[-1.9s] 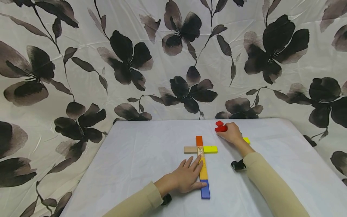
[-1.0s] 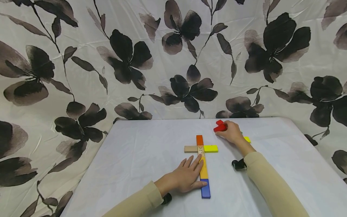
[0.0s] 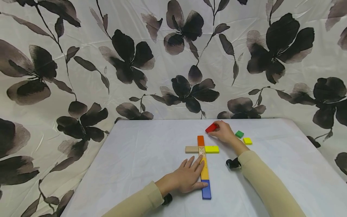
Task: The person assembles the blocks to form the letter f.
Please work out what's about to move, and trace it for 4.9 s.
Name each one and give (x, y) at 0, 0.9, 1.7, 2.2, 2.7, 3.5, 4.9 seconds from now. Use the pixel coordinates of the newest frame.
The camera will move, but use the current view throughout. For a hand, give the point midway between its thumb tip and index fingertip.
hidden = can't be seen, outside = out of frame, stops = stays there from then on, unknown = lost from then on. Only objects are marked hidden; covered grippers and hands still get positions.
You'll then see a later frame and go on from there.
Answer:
red rectangular block: (211, 128) (207, 128) (207, 129) (205, 130) stops

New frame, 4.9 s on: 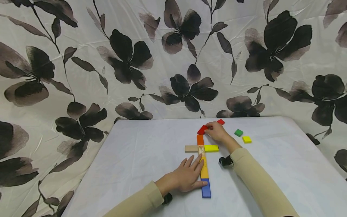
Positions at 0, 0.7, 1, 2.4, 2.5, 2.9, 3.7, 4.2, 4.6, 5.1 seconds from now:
red square block: (221, 122) (221, 122) hidden (220, 122) (221, 123) (217, 123) (213, 126) stops
right hand: (200, 128) (200, 127) (206, 123) (216, 123) (216, 123) (212, 124) (207, 127) stops

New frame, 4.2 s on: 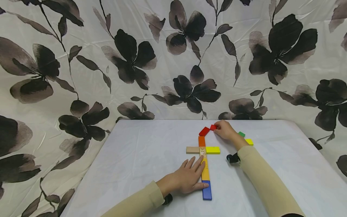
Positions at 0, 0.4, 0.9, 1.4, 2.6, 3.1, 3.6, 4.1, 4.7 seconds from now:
right hand: (208, 128) (208, 127) (208, 127) (208, 127) (212, 126) (221, 131) (236, 134) stops

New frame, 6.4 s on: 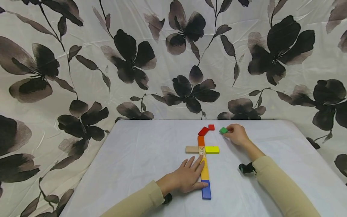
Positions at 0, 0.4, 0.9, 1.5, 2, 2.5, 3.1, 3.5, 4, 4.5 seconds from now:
right hand: (219, 131) (217, 130) (215, 129) (215, 129) (214, 128) (214, 128) (216, 129) (221, 130) (233, 135) (242, 141)

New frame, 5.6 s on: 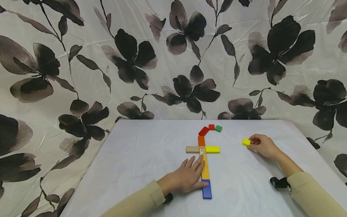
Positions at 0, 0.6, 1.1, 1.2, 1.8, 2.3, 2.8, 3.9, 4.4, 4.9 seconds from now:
yellow square block: (247, 142) (241, 141) (234, 138) (233, 137) (228, 134) (225, 132) stops
right hand: (242, 143) (236, 142) (229, 140) (228, 139) (223, 135) (221, 132) stops

